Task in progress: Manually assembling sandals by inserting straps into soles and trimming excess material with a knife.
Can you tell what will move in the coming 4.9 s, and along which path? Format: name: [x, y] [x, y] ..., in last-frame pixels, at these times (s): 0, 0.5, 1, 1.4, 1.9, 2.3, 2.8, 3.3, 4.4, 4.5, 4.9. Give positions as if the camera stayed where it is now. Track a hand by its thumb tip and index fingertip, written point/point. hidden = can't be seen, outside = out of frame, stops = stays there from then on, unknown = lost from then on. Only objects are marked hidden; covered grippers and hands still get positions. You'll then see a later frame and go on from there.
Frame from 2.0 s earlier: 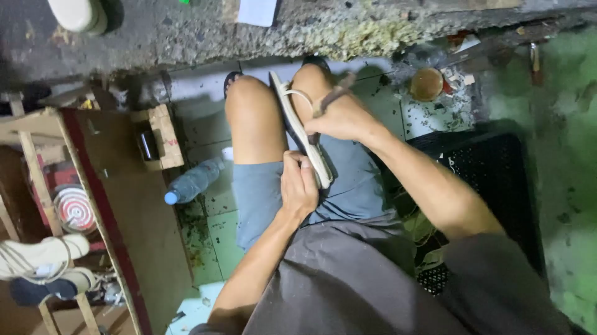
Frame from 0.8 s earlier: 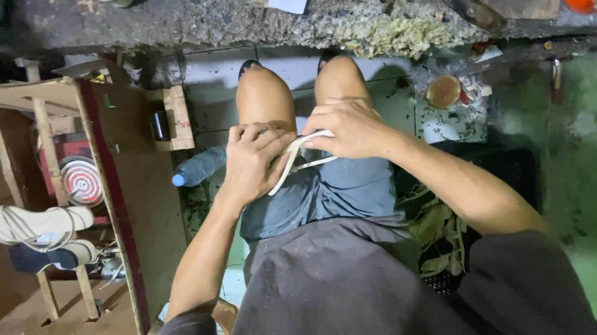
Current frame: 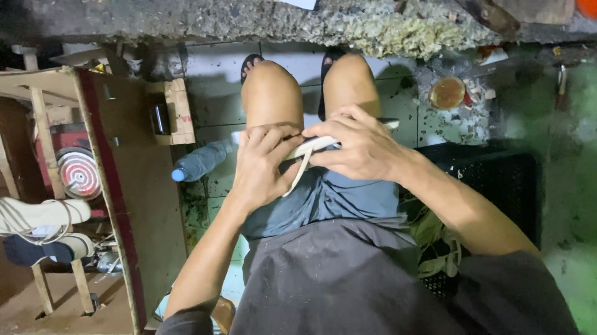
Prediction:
cream strappy sandal with black sole: [315, 144] [316, 144] [315, 144] [314, 145] [317, 142] [318, 142] [324, 136] [334, 140] [331, 140] [331, 140] [359, 146]
left hand: [302, 160]/[303, 141] [307, 152]/[305, 141] [306, 153]/[306, 139] [308, 152]/[305, 138] [311, 149]/[308, 139] [301, 157]/[307, 142] [325, 158]/[321, 127] [357, 139]/[359, 131] [353, 146]/[364, 127] [350, 152]/[361, 129] [373, 149]/[383, 135]
right hand: [314, 159]/[312, 158] [315, 169]/[311, 161] [314, 152]/[320, 149] [318, 145]/[312, 138] [320, 143]/[314, 135] [319, 147]/[318, 132] [371, 143]/[356, 120] [367, 139]/[365, 126] [363, 147]/[368, 130] [365, 149]/[371, 129] [387, 147]/[390, 130]

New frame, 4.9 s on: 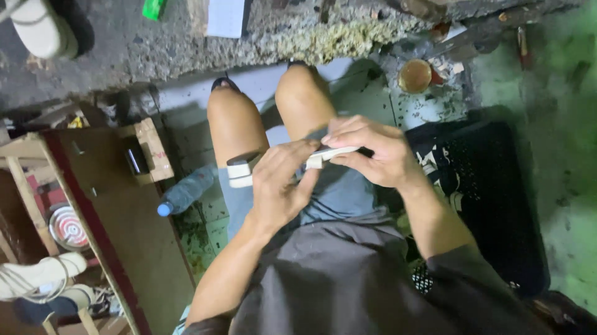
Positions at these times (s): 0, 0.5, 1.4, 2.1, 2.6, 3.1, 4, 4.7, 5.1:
cream strappy sandal with black sole: [300, 161] [281, 184] [264, 169] [264, 163] [275, 162] [269, 160] [259, 154] [265, 159] [260, 156]
left hand: [317, 160]/[320, 146] [304, 186]/[291, 170] [235, 183]/[223, 173] [250, 172]/[247, 162] [248, 174]/[243, 163] [315, 175]/[294, 148] [292, 161]/[287, 148] [302, 166]/[291, 156] [295, 158]/[285, 150]
right hand: [326, 157]/[324, 141] [284, 198]/[288, 182] [231, 180]/[235, 179] [286, 159]/[273, 151] [306, 163]/[292, 147] [303, 156]/[294, 144] [298, 157]/[292, 146] [307, 168]/[297, 148] [297, 158]/[292, 144]

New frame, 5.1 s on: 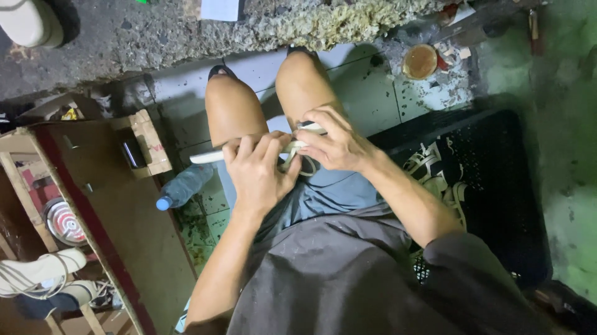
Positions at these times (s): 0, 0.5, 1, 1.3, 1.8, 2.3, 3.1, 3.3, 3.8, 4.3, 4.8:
cream strappy sandal with black sole: [261, 149] [266, 150] [260, 152] [252, 87] [240, 63] [241, 77] [292, 134] [287, 147] [294, 162] stops
white sticker sheet: [219, 9] [219, 9] [219, 9] [219, 9] [219, 9] [219, 9] [219, 9] [219, 9] [213, 43] [245, 101] [233, 131]
left hand: [298, 150]/[288, 141] [304, 156]/[291, 146] [302, 158]/[289, 152] [187, 153]/[136, 131] [249, 99]/[252, 90] [266, 117]/[251, 107] [277, 177]/[278, 191] [282, 183]/[289, 182] [230, 146]/[215, 115] [248, 137]/[253, 133] [251, 143]/[257, 140]
right hand: [300, 150]/[294, 135] [302, 157]/[302, 116] [295, 176]/[291, 134] [282, 141]/[288, 107] [267, 91]/[265, 109] [255, 187]/[268, 160] [276, 65]/[279, 78] [236, 41]/[241, 19] [234, 35]/[234, 1] [258, 121]/[255, 126] [261, 136]/[255, 137]

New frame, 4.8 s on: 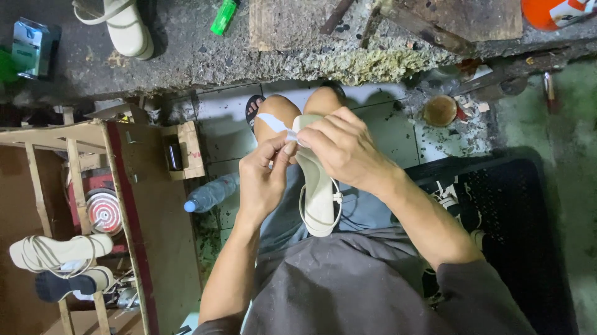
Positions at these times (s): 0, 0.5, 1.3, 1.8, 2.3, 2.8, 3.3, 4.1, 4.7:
cream strappy sandal with black sole: [317, 179] [317, 179] [317, 179] [317, 179] [317, 179] [318, 175] [316, 161] [316, 144] [314, 147]
white sticker sheet: [282, 128] [285, 123] [301, 110] outside stops
tiny sticker: hidden hidden [316, 123] [351, 81] [325, 110] [339, 116] [332, 159] [322, 164] [319, 162]
left hand: [291, 144]/[295, 144] [297, 137]/[302, 141] [305, 128]/[309, 129] [312, 93]/[316, 103] [315, 115]/[327, 111] [317, 139]/[321, 150] [310, 191]/[307, 161] [310, 181]/[311, 163] [308, 180]/[311, 164]
right hand: [303, 137]/[297, 138] [308, 131]/[301, 132] [320, 120]/[316, 120] [356, 87]/[351, 83] [341, 110]/[342, 82] [343, 118]/[352, 88] [335, 160]/[342, 141] [327, 164]/[330, 152] [322, 162]/[335, 151]

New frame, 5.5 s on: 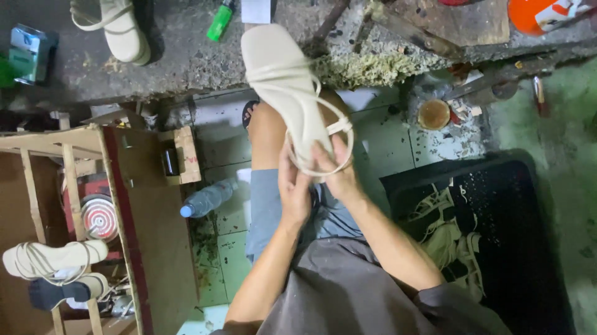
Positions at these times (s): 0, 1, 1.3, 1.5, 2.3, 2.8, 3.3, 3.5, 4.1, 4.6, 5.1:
cream strappy sandal with black sole: [291, 98] [304, 77] [301, 29] [314, 9] [319, 19] [319, 19] [319, 19] [317, 18] [391, 134] [344, 169] [413, 177]
cream strappy sandal with black sole: [119, 22] outside [129, 65] [163, 88] [293, 159] [282, 158] [246, 178] [234, 181] [247, 146] [312, 151] [425, 144]
left hand: [310, 164]/[286, 134] [124, 30]/[106, 17] [161, 133]/[157, 109] [184, 169]/[186, 138] [256, 179]/[254, 163] [258, 186]/[262, 168] [256, 193]/[278, 190] [253, 191]/[272, 182] [234, 160]/[252, 137] [318, 175]/[321, 155] [399, 195]/[380, 155]
right hand: [314, 144]/[319, 122] [314, 119]/[311, 99] [317, 49]/[314, 37] [349, 4]/[351, 32] [336, 157]/[331, 129] [349, 124]/[338, 115] [328, 70]/[349, 38] [334, 57]/[347, 32] [423, 70]/[434, 42] [325, 95]/[336, 89] [398, 191]/[418, 160]

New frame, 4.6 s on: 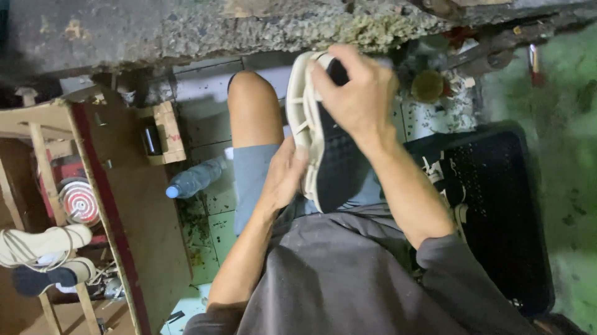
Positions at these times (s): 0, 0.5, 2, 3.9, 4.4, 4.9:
cream strappy sandal with black sole: [336, 140] [408, 148] [449, 243] hidden hidden hidden
cream strappy sandal with black sole: [301, 121] [389, 109] [456, 252] hidden hidden hidden
left hand: [308, 148]/[311, 128] [393, 168]/[373, 127] [343, 163]/[347, 158] [313, 159]/[319, 156] [311, 155]/[316, 154] [315, 139]/[321, 137]
right hand: [315, 58]/[328, 52] [392, 164]/[413, 132] [440, 242]/[431, 248] unknown

